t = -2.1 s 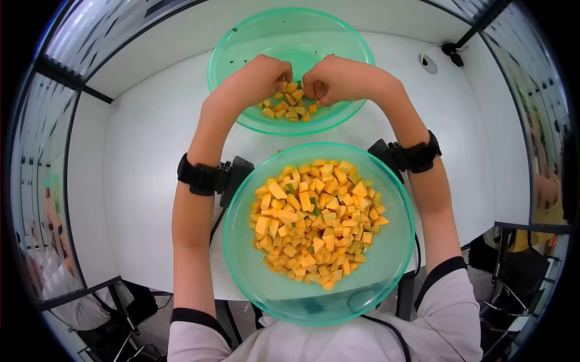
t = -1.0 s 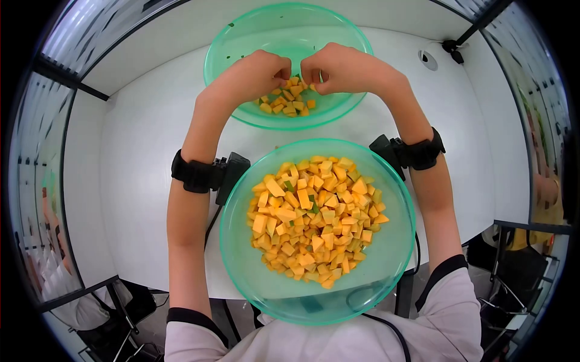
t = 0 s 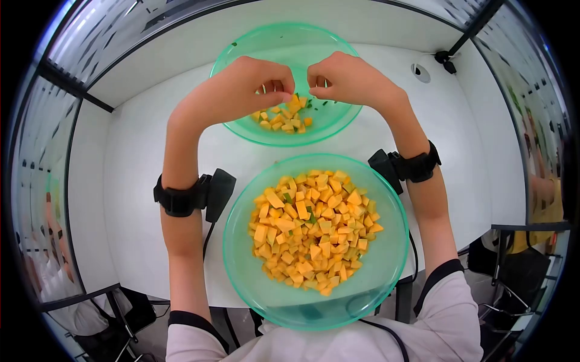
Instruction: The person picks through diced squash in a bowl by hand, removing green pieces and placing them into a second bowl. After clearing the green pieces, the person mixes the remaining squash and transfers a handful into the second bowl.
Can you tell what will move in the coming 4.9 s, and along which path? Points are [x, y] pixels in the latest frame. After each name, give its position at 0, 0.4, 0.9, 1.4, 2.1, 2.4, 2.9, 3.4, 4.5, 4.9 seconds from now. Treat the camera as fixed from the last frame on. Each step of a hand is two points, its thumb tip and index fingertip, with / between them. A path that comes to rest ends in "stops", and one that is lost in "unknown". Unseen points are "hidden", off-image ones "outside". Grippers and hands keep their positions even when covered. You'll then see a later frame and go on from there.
large rectangular squash chunk: hidden hidden hidden hidden [282, 102] [282, 102] [282, 101] [284, 100] [294, 118] [306, 180]
small pale squash cube: hidden hidden [308, 106] [310, 104] [309, 103] [309, 103] [308, 103] [306, 92] hidden hidden
left hand: [286, 101]/[284, 98] [300, 156]/[310, 146] [271, 96]/[268, 95] [276, 109]/[283, 99] [276, 98]/[280, 98] [274, 96]/[277, 99] [270, 101]/[278, 99] [273, 103]/[281, 97] [280, 125]/[283, 112] [289, 187]/[303, 171]
right hand: [317, 91]/[322, 89] [311, 103]/[306, 94] [312, 113]/[307, 105] [321, 112]/[306, 107] [319, 108]/[304, 107] [319, 108]/[305, 107] [318, 109]/[305, 107] [312, 96]/[301, 91] [314, 94]/[313, 92] [314, 99]/[315, 95]

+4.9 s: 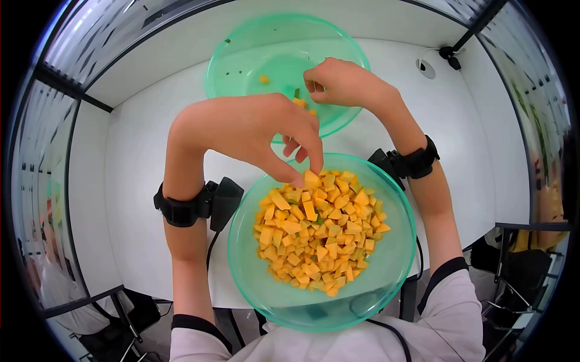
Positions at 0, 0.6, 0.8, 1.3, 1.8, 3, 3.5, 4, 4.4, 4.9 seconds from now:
orange squash chunk: hidden hidden hidden [303, 111] [299, 113] [296, 93] [298, 95] [298, 94] [296, 87] [300, 101]
left hand: [296, 189]/[311, 172] [271, 86]/[269, 80] [261, 89]/[273, 73] [260, 93]/[269, 86] [259, 100]/[261, 94] [285, 98]/[287, 91] [281, 96]/[287, 89] [283, 95]/[287, 87] [286, 96]/[284, 86] [286, 100]/[293, 94]
right hand: [319, 96]/[319, 91] [330, 108]/[315, 96] [318, 113]/[303, 100] [313, 118]/[303, 105] [308, 118]/[303, 107] [302, 96]/[303, 88] [303, 98]/[306, 90] [302, 96]/[304, 88] [298, 90]/[303, 83] [303, 102]/[306, 96]

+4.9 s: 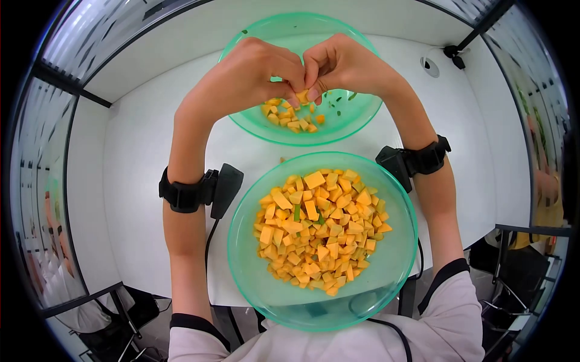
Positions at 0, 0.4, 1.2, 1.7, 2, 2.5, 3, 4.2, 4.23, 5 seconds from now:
orange squash chunk: [304, 97] [307, 100] [312, 108] [315, 111] [323, 109] hidden hidden hidden hidden hidden
left hand: [289, 96]/[296, 90] [292, 99]/[301, 92] [300, 105]/[304, 102] [303, 108]/[304, 102] [298, 101]/[303, 93] [292, 209]/[296, 193] [285, 96]/[268, 95] [291, 113]/[286, 103] [291, 113]/[287, 103] [292, 98]/[300, 95]
right hand: [306, 98]/[310, 92] [310, 103]/[312, 96] [314, 110]/[315, 102] [318, 113]/[309, 102] [326, 116]/[320, 108] [376, 211]/[355, 208] [329, 113]/[326, 99] [345, 169]/[328, 144] [340, 156]/[326, 134] [320, 108]/[310, 94]

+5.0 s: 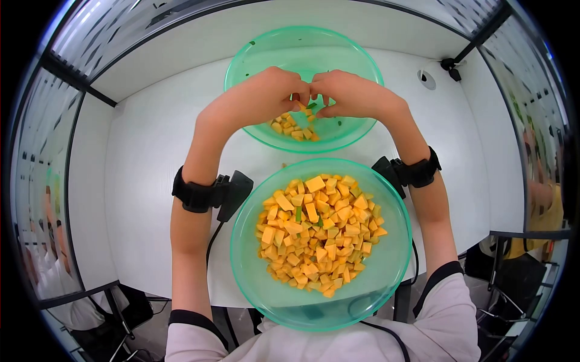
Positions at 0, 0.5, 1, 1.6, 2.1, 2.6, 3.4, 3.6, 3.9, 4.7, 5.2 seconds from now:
squash wedge: hidden hidden hidden hidden hidden [274, 111] [303, 152] [315, 201] [315, 214] stops
left hand: [296, 107]/[303, 104] [306, 128]/[310, 128] [306, 150]/[317, 142] [271, 108]/[284, 101] [260, 102]/[277, 95] [263, 103]/[269, 103] [295, 158]/[306, 148] [299, 191]/[316, 179] [293, 125]/[294, 117] [278, 110]/[278, 101] [277, 106]/[276, 98]
right hand: [321, 118]/[312, 104] [318, 122]/[315, 113] [318, 116]/[324, 113] [355, 183]/[333, 166] [325, 112]/[328, 102] [321, 123]/[312, 116] [327, 122]/[325, 116] [329, 119]/[327, 113] [334, 110]/[327, 103] [330, 122]/[320, 113] [330, 122]/[320, 114]

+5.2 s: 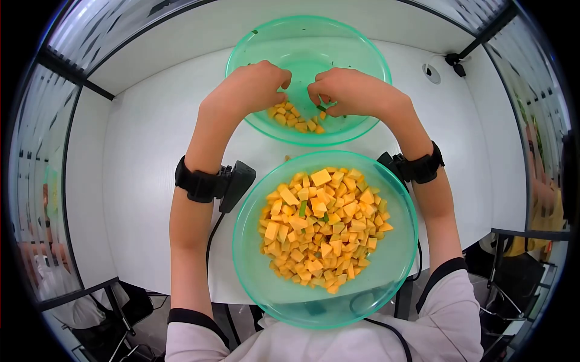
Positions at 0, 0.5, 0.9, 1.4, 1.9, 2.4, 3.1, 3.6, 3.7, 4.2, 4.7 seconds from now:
green peel strip: [322, 108] [326, 107] [323, 109] [324, 109] [322, 108] [323, 105] [323, 102] [322, 111] [328, 126] hidden hidden
right hand: [334, 113]/[325, 105] [334, 112]/[328, 105] [330, 111]/[329, 106] [332, 108]/[330, 107] [332, 108]/[326, 104] [331, 102]/[322, 104] [331, 101]/[324, 103] [330, 112]/[323, 104] [341, 129]/[331, 118] [359, 183]/[353, 162] [313, 113]/[303, 101]

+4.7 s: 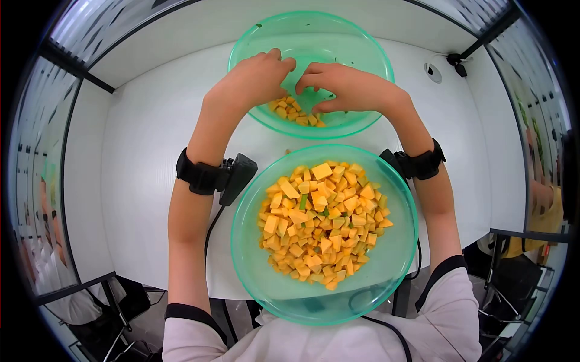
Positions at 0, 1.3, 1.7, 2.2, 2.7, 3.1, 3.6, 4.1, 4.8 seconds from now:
yellow squash cube: hidden [318, 102] [317, 103] [317, 104] [318, 102] [317, 89] [371, 175] hidden hidden
left hand: [278, 92]/[285, 72] [276, 83]/[279, 84] [277, 85]/[283, 84] [277, 92]/[277, 86] [274, 81]/[284, 82] [277, 84]/[282, 84] [271, 81]/[287, 77] [272, 79]/[289, 76] [271, 82]/[281, 87]
right hand: [315, 108]/[305, 96] [319, 102]/[312, 100] [319, 102]/[314, 99] [319, 102]/[314, 99] [322, 101]/[317, 100] [323, 91]/[317, 86] [382, 180]/[360, 173] [339, 101]/[335, 94] [332, 102]/[332, 94]

